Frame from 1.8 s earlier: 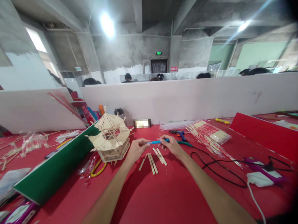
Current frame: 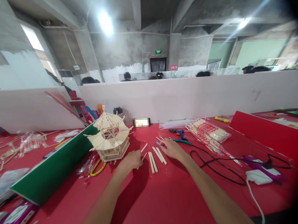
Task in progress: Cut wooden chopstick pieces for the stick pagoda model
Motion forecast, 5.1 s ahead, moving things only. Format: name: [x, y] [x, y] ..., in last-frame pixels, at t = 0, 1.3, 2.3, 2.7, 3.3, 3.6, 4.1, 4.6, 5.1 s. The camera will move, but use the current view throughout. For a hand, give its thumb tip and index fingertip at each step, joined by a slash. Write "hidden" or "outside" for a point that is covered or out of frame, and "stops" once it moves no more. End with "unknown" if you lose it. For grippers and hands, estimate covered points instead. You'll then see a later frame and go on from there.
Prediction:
blue pen: [158, 144] hidden hidden hidden hidden [164, 149] stops
green-handled cutting pliers: [181, 142] [181, 142] [181, 142] [181, 142] [181, 142] [181, 142] [176, 143] [176, 143] [173, 136]
short wooden template stick: [142, 159] [153, 147] [155, 144] [155, 144] [153, 144] [150, 143] [148, 142] stops
wooden chopstick piece: [159, 140] [154, 141] [157, 138] [158, 137] [154, 140] [151, 139] [149, 138] stops
left hand: [140, 163]/[138, 164] [154, 147]/[153, 145] [154, 149]/[158, 142] [155, 148]/[158, 141] [155, 148]/[154, 145] [153, 146]/[151, 147] stops
right hand: [162, 146]/[161, 148] [154, 144]/[154, 144] [156, 140]/[157, 141] [157, 140]/[158, 141] [154, 143]/[153, 145] [165, 139]/[166, 134] [174, 144]/[177, 141] [174, 146]/[177, 141] [170, 137]/[169, 137]

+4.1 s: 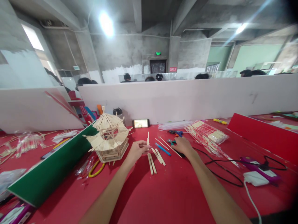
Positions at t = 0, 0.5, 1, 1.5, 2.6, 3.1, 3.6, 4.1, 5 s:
green-handled cutting pliers: [175, 144] [175, 144] [172, 138] [164, 148] [163, 150] [163, 151] [164, 150] [163, 148] [153, 148]
short wooden template stick: [148, 143] [146, 143] [147, 144] [150, 143] [150, 147] [150, 149] [148, 147] [141, 158] [140, 158]
wooden chopstick piece: [149, 139] [147, 139] [147, 140] [151, 140] [152, 142] [152, 144] [152, 144] [154, 140] [146, 143]
left hand: [151, 146]/[149, 146] [150, 146]/[148, 146] [151, 147]/[148, 148] [152, 147]/[151, 146] [153, 149]/[152, 149] [153, 151]/[151, 150] [152, 149]/[150, 149] [144, 159]/[142, 158] [148, 147]/[151, 140]
right hand: [173, 146]/[176, 143] [173, 147]/[176, 142] [169, 138]/[168, 138] [164, 144]/[159, 146] [163, 147]/[159, 149] [163, 148]/[159, 148] [163, 148]/[159, 147] [166, 145]/[160, 145] [157, 149]/[151, 145]

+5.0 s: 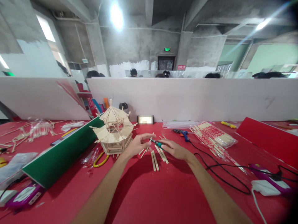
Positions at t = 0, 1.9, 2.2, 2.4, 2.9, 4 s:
green-handled cutting pliers: [159, 144] [157, 145] [161, 139] [171, 137] [180, 141] [189, 144]
wooden chopstick piece: [151, 139] [145, 139] [143, 139] [142, 139] [148, 144] hidden
left hand: [153, 143]/[156, 137] [150, 134]/[151, 140] unknown
right hand: [162, 146]/[156, 141] [151, 147]/[154, 145] [158, 143]/[161, 141] [168, 139]/[172, 138] [170, 139]/[170, 137] [160, 145]/[157, 146]

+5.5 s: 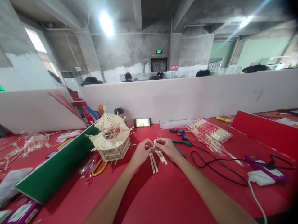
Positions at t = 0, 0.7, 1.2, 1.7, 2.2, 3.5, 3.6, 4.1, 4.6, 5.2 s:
left hand: [155, 148]/[153, 147] [154, 150]/[158, 142] [155, 147]/[157, 140] [154, 147]/[158, 142] [154, 148]/[158, 143] [156, 149]/[157, 143] [157, 149]/[156, 143] [155, 147]/[153, 143] [153, 147]/[151, 148] [154, 147]/[151, 147]
right hand: [155, 144]/[155, 144] [157, 142]/[156, 142] [157, 141]/[155, 141] [157, 142]/[155, 142] [157, 142]/[155, 142] [156, 143]/[154, 143] [156, 143]/[155, 145] [160, 138]/[158, 137] [168, 146]/[168, 146] [168, 144]/[169, 144]

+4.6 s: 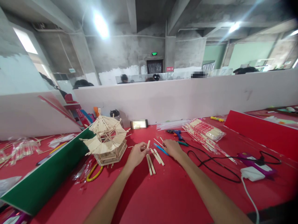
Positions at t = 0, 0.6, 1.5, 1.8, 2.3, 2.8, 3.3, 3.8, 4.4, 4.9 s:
long wooden chopstick: [160, 143] [157, 143] [152, 139] [153, 139] [153, 140] stops
left hand: [149, 149]/[148, 149] [150, 148]/[147, 149] [152, 149]/[149, 149] [152, 150]/[149, 149] [152, 150]/[149, 149] [152, 151]/[148, 149] [153, 151]/[149, 150] [153, 155]/[153, 147] stops
right hand: [165, 147]/[165, 147] [164, 145]/[165, 145] [151, 148]/[153, 148] [151, 147]/[152, 148] [151, 147]/[152, 147] [151, 147]/[152, 147] [151, 147]/[152, 149] [153, 145]/[153, 146] stops

